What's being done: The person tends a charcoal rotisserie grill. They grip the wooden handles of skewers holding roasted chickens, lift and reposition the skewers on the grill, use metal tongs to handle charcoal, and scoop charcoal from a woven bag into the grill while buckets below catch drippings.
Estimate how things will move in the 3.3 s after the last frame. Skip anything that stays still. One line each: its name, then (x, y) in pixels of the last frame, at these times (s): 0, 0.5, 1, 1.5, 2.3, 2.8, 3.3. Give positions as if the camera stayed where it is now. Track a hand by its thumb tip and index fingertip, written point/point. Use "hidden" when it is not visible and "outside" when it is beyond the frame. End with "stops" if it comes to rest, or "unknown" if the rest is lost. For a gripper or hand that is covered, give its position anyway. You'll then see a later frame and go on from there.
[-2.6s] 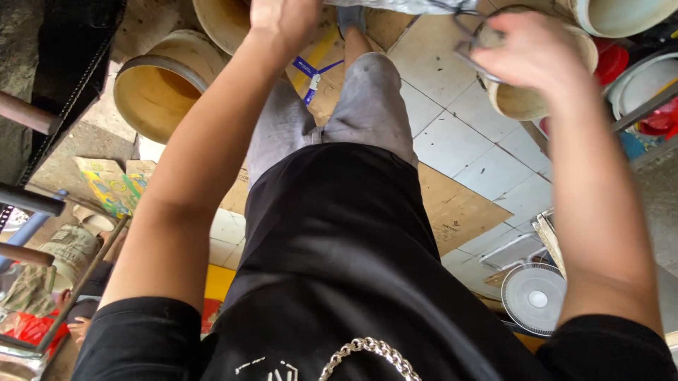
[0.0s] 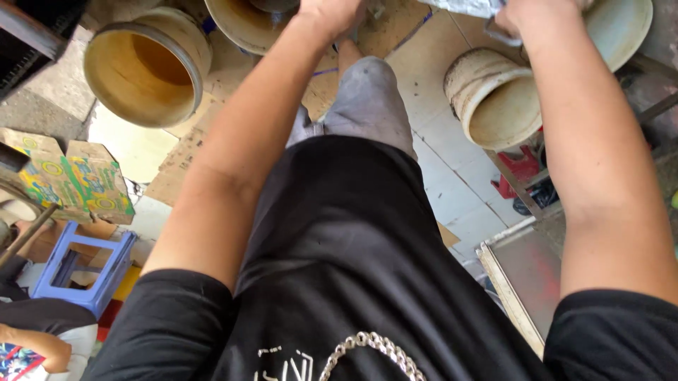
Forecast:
metal tongs: hidden (523, 37) (467, 33) (460, 38) (483, 26) (493, 27) (504, 28)

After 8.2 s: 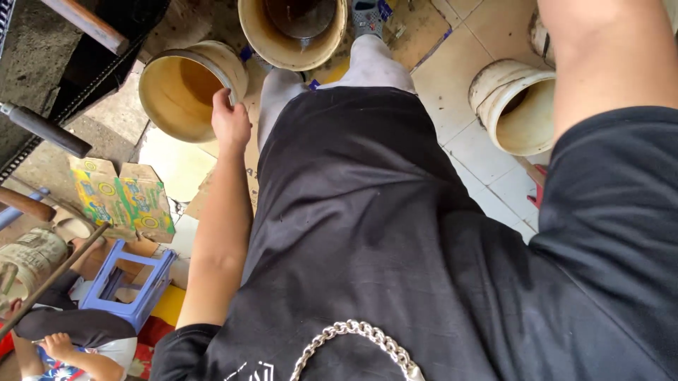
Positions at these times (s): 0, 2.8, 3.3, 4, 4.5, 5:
left hand: (237, 104)/(228, 88) (237, 158)/(225, 144) (232, 157)/(219, 142) (204, 159)/(189, 141) (216, 174)/(202, 157) (230, 125)/(218, 107)

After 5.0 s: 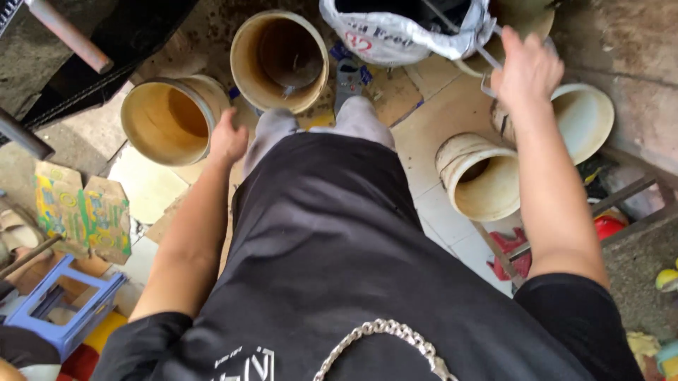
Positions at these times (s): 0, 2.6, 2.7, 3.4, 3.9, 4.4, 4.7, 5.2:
metal tongs: (477, 44) hidden outside (509, 23) outside outside outside outside
white woven charcoal sack: (403, 29) (397, 31) (402, 35) (388, 1) stops
wooden-handled skewer with pale chicken: (70, 37) (70, 37) (70, 37) (70, 37) (70, 37) outside outside outside
left hand: (241, 127)/(232, 107) (320, 4)/(315, 3) (321, 5)/(314, 2) (282, 29)/outside (208, 82)/(218, 79) (35, 13)/(47, 13) outside outside

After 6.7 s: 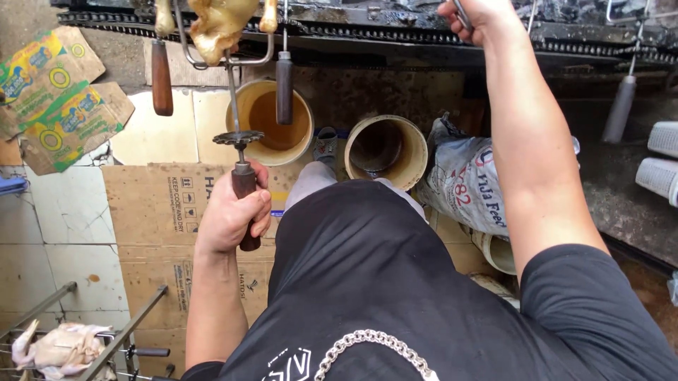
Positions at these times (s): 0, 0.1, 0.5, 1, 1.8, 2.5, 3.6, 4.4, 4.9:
metal tongs: (461, 15) (458, 17) (475, 31) (479, 44) (581, 119) (657, 272) hidden (590, 239) (590, 239)
wooden-handled skewer with pale chicken: (235, 114) (239, 116) (267, 117) (314, 129) (401, 94) (418, 75) (410, 101) stops
wooden-handled skewer with browned chicken: (505, 93) (505, 93) (505, 93) (505, 93) (505, 93) (505, 93) (505, 93) (466, 64) (468, 108)
left hand: (269, 195)/(264, 186) (270, 194)/(265, 185) (283, 190)/(281, 182) (312, 191)/(309, 182) (393, 119)/(388, 111) (412, 73)/(399, 51) (301, 259)/(303, 260) (312, 272)/(310, 269) (294, 288)/(293, 285)
right hand: (447, 1)/(447, 15) outside/(443, 17) (468, 25)/(472, 37) (474, 49)/(477, 23) (550, 184)/(583, 150) (604, 318)/(655, 301) (572, 202)/(571, 198) (496, 108)/(492, 110) (466, 224)/(475, 227)

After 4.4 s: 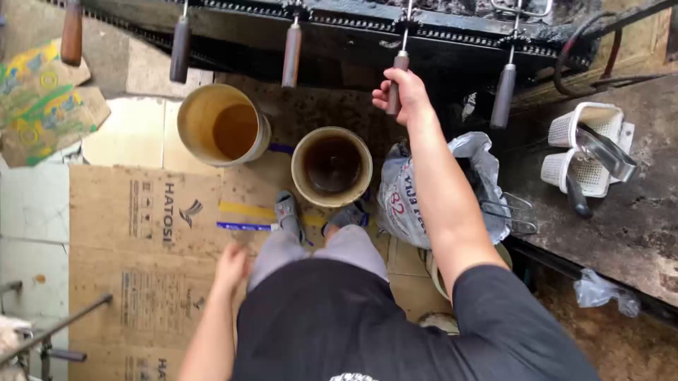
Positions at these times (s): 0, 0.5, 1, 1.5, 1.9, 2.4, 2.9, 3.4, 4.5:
wooden-handled skewer with browned chicken: (400, 66) (365, 118) (339, 202) (328, 174) (343, 151) (330, 147) (339, 169) (340, 165) (330, 133)
black-handled knife: (575, 190) hidden hidden hidden hidden (490, 287) (315, 194) (314, 185) hidden
left hand: (247, 251)/(248, 251) (233, 274)/(234, 272) (303, 246)/(308, 245) (328, 227)/(340, 232) (343, 230)/(340, 235) (356, 226)/(352, 234) (358, 224)/(352, 231) (356, 221)/(351, 228) (351, 213)/(346, 220)
right hand: (389, 70)/(390, 75) (349, 161)/(359, 165) (314, 281)/(321, 286) (433, 219)/(434, 214) unknown

